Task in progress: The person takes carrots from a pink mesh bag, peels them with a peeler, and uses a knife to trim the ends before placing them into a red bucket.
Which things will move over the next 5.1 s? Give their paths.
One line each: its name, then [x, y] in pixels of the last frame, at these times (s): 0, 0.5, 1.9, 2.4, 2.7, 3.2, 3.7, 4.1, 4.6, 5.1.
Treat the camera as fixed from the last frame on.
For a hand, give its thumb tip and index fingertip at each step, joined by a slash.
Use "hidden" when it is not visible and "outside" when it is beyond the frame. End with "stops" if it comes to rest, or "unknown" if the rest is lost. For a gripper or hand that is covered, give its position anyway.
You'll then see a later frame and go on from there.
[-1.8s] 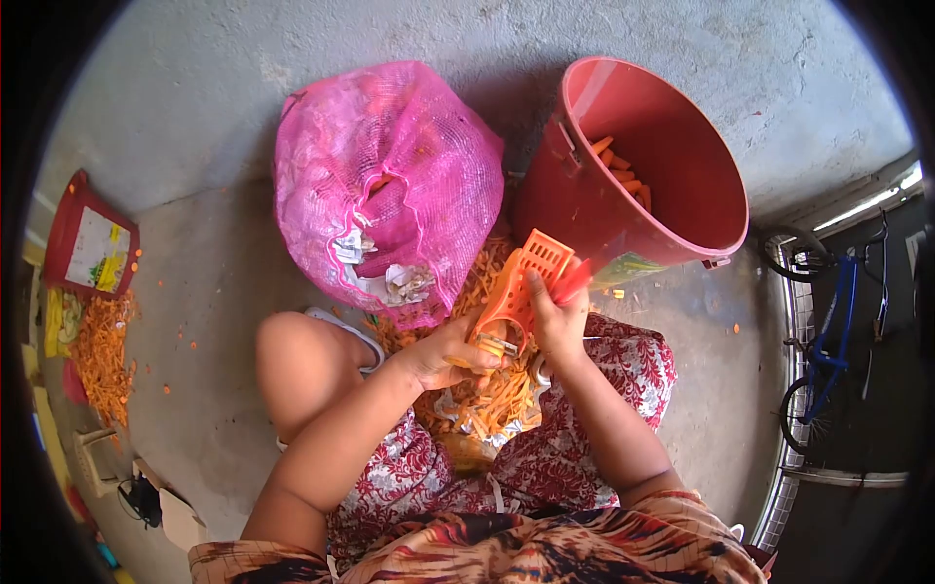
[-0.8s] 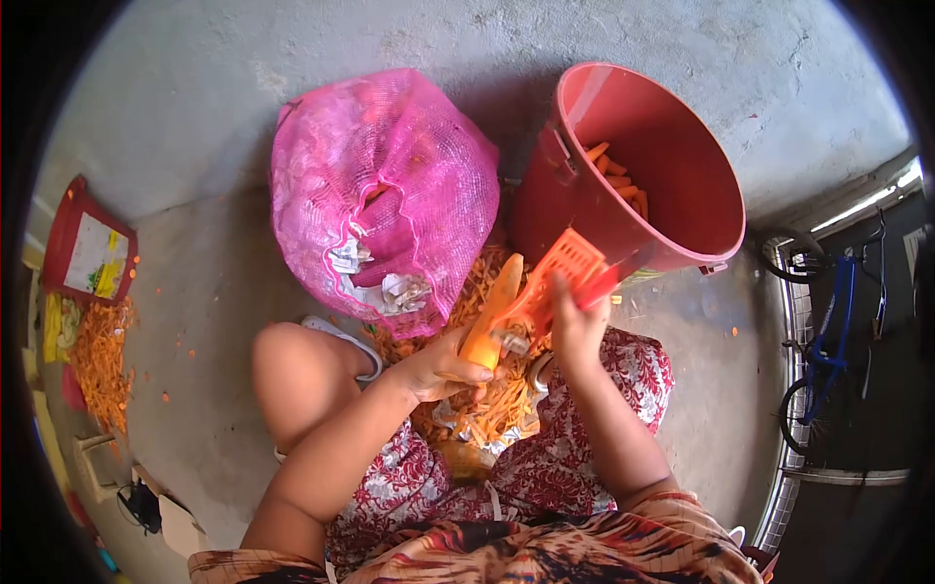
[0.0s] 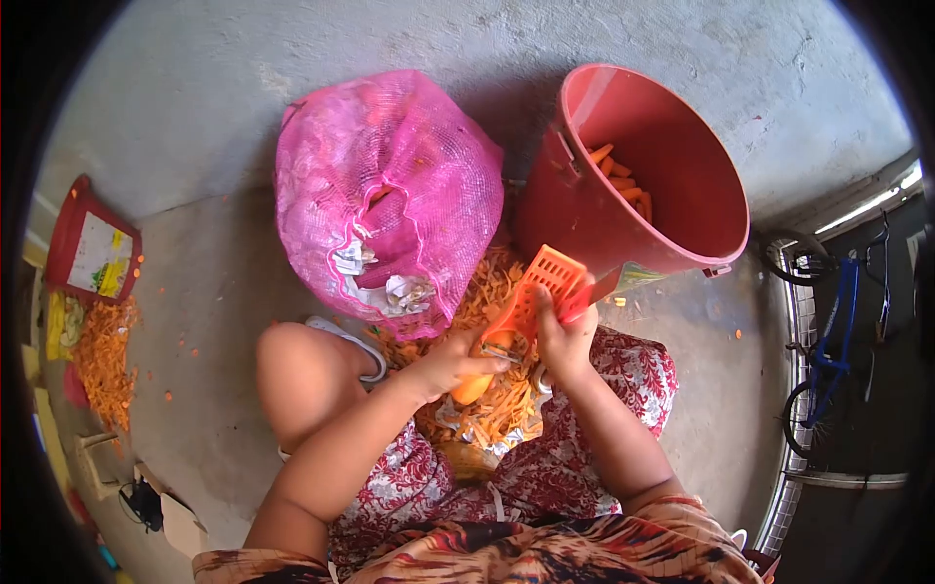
orange plastic peeler: [535, 298] [543, 285] [524, 340] [510, 340] [501, 398] [505, 299] [531, 293] [497, 356] [499, 357] [497, 371]
red-handled knife: [587, 295] [595, 285] [527, 310] [513, 309] [481, 371] [528, 279] [544, 294] [502, 323] [504, 327] [498, 337]
peeled carrot: [484, 368] [489, 359] [463, 304] [472, 322] [464, 327] [510, 342] [494, 348] [468, 301] [471, 305] [471, 320]
left hand: [506, 366]/[509, 339] [504, 376]/[503, 350] [463, 333]/[445, 319] [474, 343]/[461, 332] [489, 341]/[485, 332] [516, 376]/[532, 328] [516, 351]/[502, 302] [475, 323]/[464, 287] [474, 325]/[464, 295] [464, 336]/[460, 315]
right hand: [539, 287]/[557, 271] [548, 276]/[568, 265] [523, 330]/[523, 313] [510, 330]/[510, 318] [490, 392]/[493, 385] [509, 304]/[500, 298] [531, 304]/[541, 295] [501, 347]/[501, 334] [505, 354]/[497, 337] [496, 362]/[488, 348]

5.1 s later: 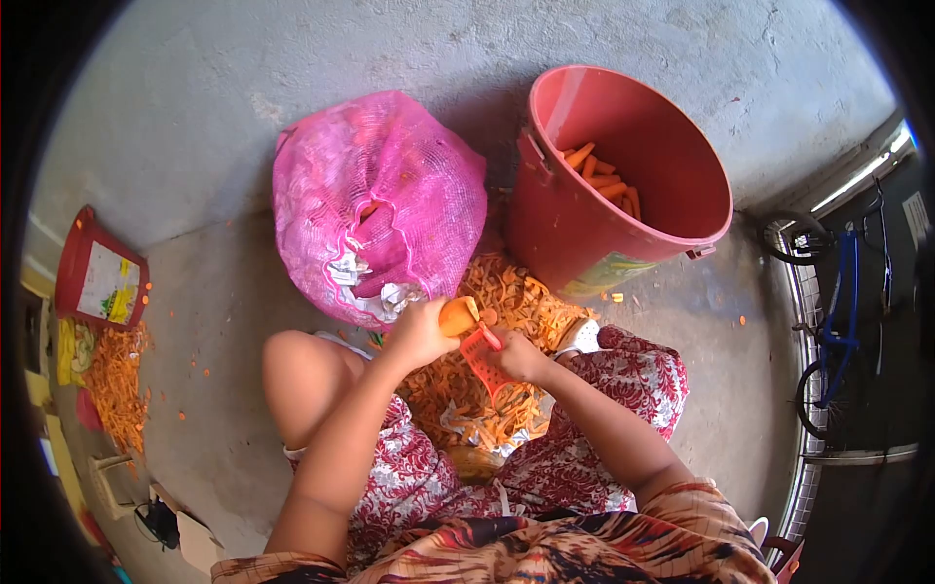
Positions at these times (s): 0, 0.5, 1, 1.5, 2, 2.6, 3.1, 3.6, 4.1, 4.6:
orange plastic peeler: [488, 365] [497, 394] [509, 404] [506, 396] [498, 401] stops
red-handled knife: [486, 333] [485, 370] [482, 379] [479, 371] [461, 377] [448, 378] stops
peeled carrot: [457, 317] [481, 344] [637, 172] hidden hidden hidden hidden hidden hidden hidden
small unpeeled carrot: hidden hidden hidden hidden [367, 177] [367, 177] [367, 177] [367, 177] [352, 199] [353, 195]
left hand: [452, 333]/[447, 313] [478, 366]/[482, 334] [616, 196]/[636, 137] [371, 217]/[360, 214] [412, 268]/[397, 260] [344, 227]/[335, 228] [347, 242]/[319, 204] [353, 230]/[336, 248] [369, 235]/[346, 246] [356, 232]/[346, 201]
right hand: [486, 356]/[478, 344] [489, 378]/[494, 376] [503, 392]/[500, 398] [506, 388]/[506, 389] [482, 384]/[483, 375] [463, 385]/[470, 377] stops

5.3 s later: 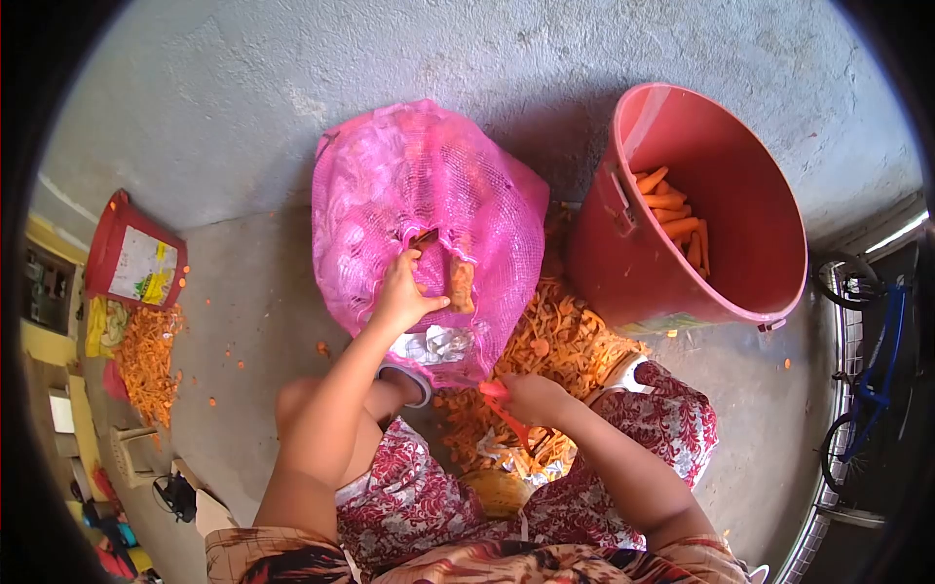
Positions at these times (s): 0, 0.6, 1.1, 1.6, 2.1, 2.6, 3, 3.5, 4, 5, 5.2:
orange plastic peeler: [514, 422] [518, 428] [536, 436] [533, 443] [545, 445] [548, 447] [538, 446] [535, 448] [544, 447] [542, 440] [540, 440]
red-handled knife: [489, 388] [489, 398] [507, 402] [500, 411] [509, 411] [513, 417] [502, 418] [498, 421] [509, 418] [504, 411] [500, 411]
left hand: [441, 299]/[420, 260] [448, 249]/[452, 240] [462, 261]/[438, 241] [479, 310]/[470, 303] [472, 310]/[482, 295] [397, 245]/[391, 239] [397, 259]/[393, 242] [390, 281]/[378, 252] [371, 283]/[362, 279] [395, 251]/[390, 233] [397, 246]/[390, 232]
right hand: [504, 401]/[511, 390] [508, 409]/[512, 398] [528, 416]/[531, 402] [525, 423]/[526, 413] [534, 425]/[535, 414] [533, 430]/[536, 424] [524, 429]/[528, 419] [519, 431]/[526, 418] [526, 429]/[532, 416] [527, 420]/[531, 409] [522, 420]/[528, 409]

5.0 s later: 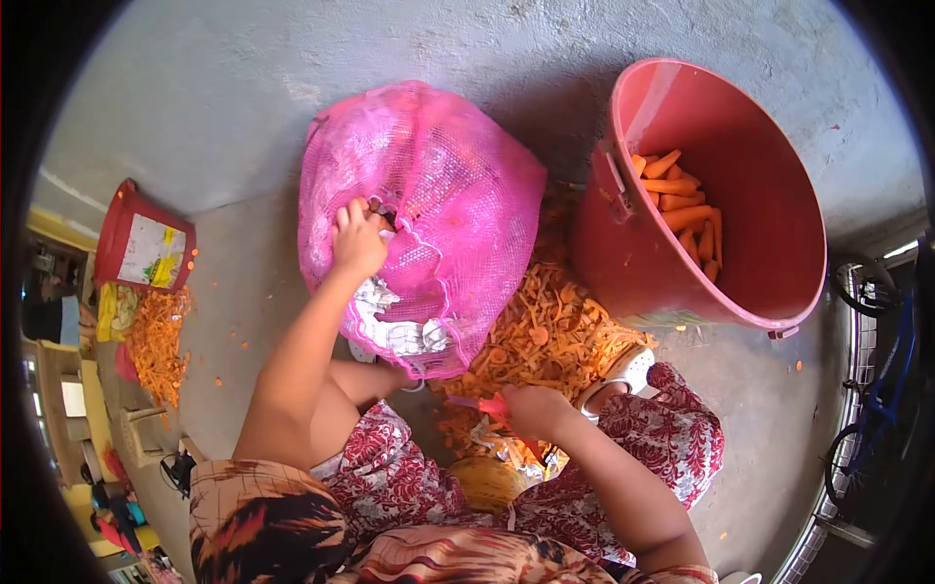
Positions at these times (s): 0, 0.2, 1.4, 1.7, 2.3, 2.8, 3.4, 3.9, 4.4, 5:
orange plastic peeler: [524, 438] [522, 438] [518, 413] [546, 393] [531, 516] [501, 549] [497, 549] [521, 543] [651, 447] [478, 539]
red-handled knife: [486, 404] [482, 404] [502, 380] [575, 355] [610, 507] [574, 545] [564, 545] [598, 545] [717, 450] [528, 529]
large thick carrot: hidden hidden [331, 260] [414, 387] [491, 502] [480, 517] [478, 517] [482, 529] [480, 557] [469, 551]
left hand: [381, 236]/[376, 217] [384, 230]/[378, 215] [323, 304]/[282, 257] [385, 396]/[413, 384] [473, 522]/[513, 497] [467, 513]/[514, 507] [462, 506]/[504, 504] [465, 513]/[503, 526] [466, 542]/[507, 550] [457, 512]/[497, 514]
right hand: [509, 416]/[516, 404] [504, 415]/[511, 404] [515, 401]/[521, 384] [550, 370]/[551, 366] [566, 505]/[562, 491] [524, 542]/[525, 527] [518, 544]/[517, 527] [553, 534]/[548, 538] [690, 438]/[685, 439] [491, 527]/[495, 518]

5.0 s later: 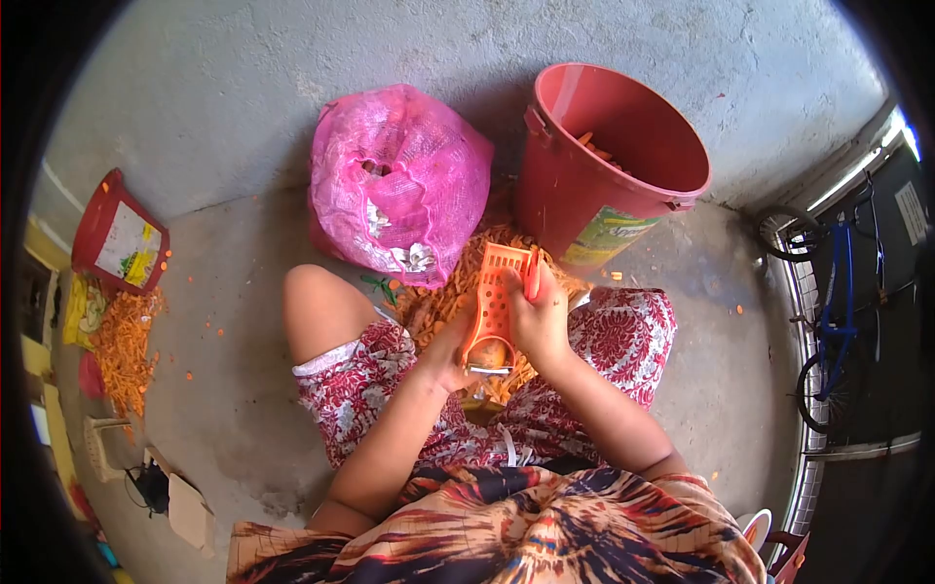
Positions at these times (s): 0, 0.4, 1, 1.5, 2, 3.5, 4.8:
orange plastic peeler: [497, 304] [574, 229] [579, 227] [502, 308] [588, 239] [543, 260] [503, 320]
red-handled knife: [533, 270] [619, 212] [612, 218] [545, 276] [624, 224] [579, 246] [536, 292]
large thick carrot: [488, 350] [484, 337] [501, 359] [491, 354] [507, 359] [495, 354] [492, 367]
left hand: [474, 294]/[506, 293] [473, 313]/[509, 329] [483, 334]/[512, 355] [475, 303]/[500, 297] [489, 333]/[522, 342] [481, 326]/[512, 347] [481, 310]/[507, 308]
right hand: [506, 275]/[507, 272] [584, 215]/[583, 222] [591, 216]/[592, 222] [516, 279]/[518, 283] [601, 222]/[600, 228] [559, 245]/[564, 249] [513, 293]/[522, 296]

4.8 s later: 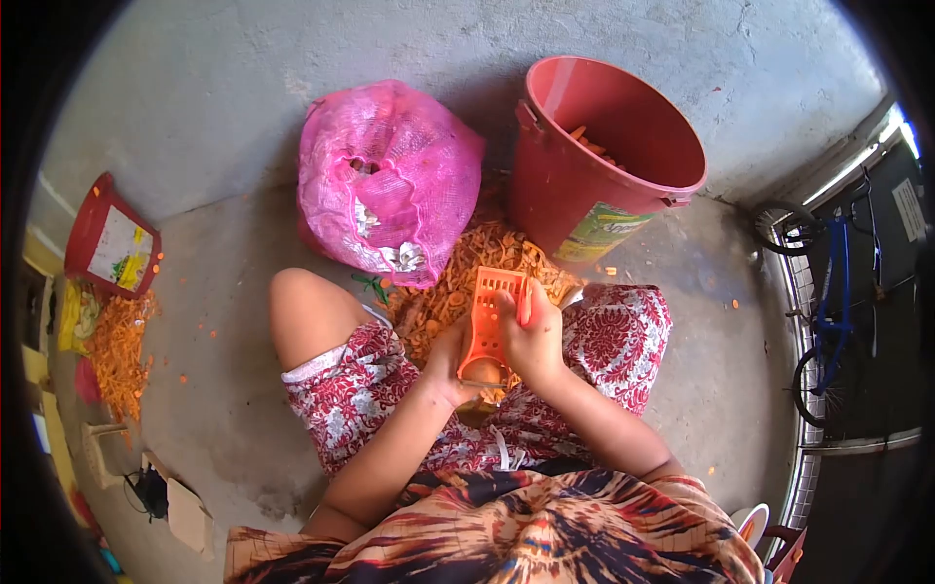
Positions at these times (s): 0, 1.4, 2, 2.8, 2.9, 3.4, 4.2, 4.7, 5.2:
orange plastic peeler: [492, 324] [559, 244] [492, 321] [483, 328] [482, 327] [505, 307] [491, 325] [577, 242] [485, 327]
red-handled knife: [526, 295] [593, 226] [531, 287] [518, 295] [517, 295] [551, 277] [540, 290] [616, 230] [524, 294]
left hand: [471, 313]/[498, 310] [475, 340]/[504, 355] [468, 312]/[500, 311] [461, 320]/[491, 321] [459, 325]/[491, 336] [466, 323]/[497, 324] [466, 315]/[498, 317] [471, 334]/[505, 351] [461, 318]/[493, 317]
right hand: [503, 296]/[512, 299] [571, 230]/[571, 234] [503, 291]/[508, 299] [495, 300]/[497, 303] [500, 293]/[506, 299] [516, 281]/[519, 278] [503, 296]/[504, 292] [595, 223]/[592, 231] [494, 298]/[498, 298]

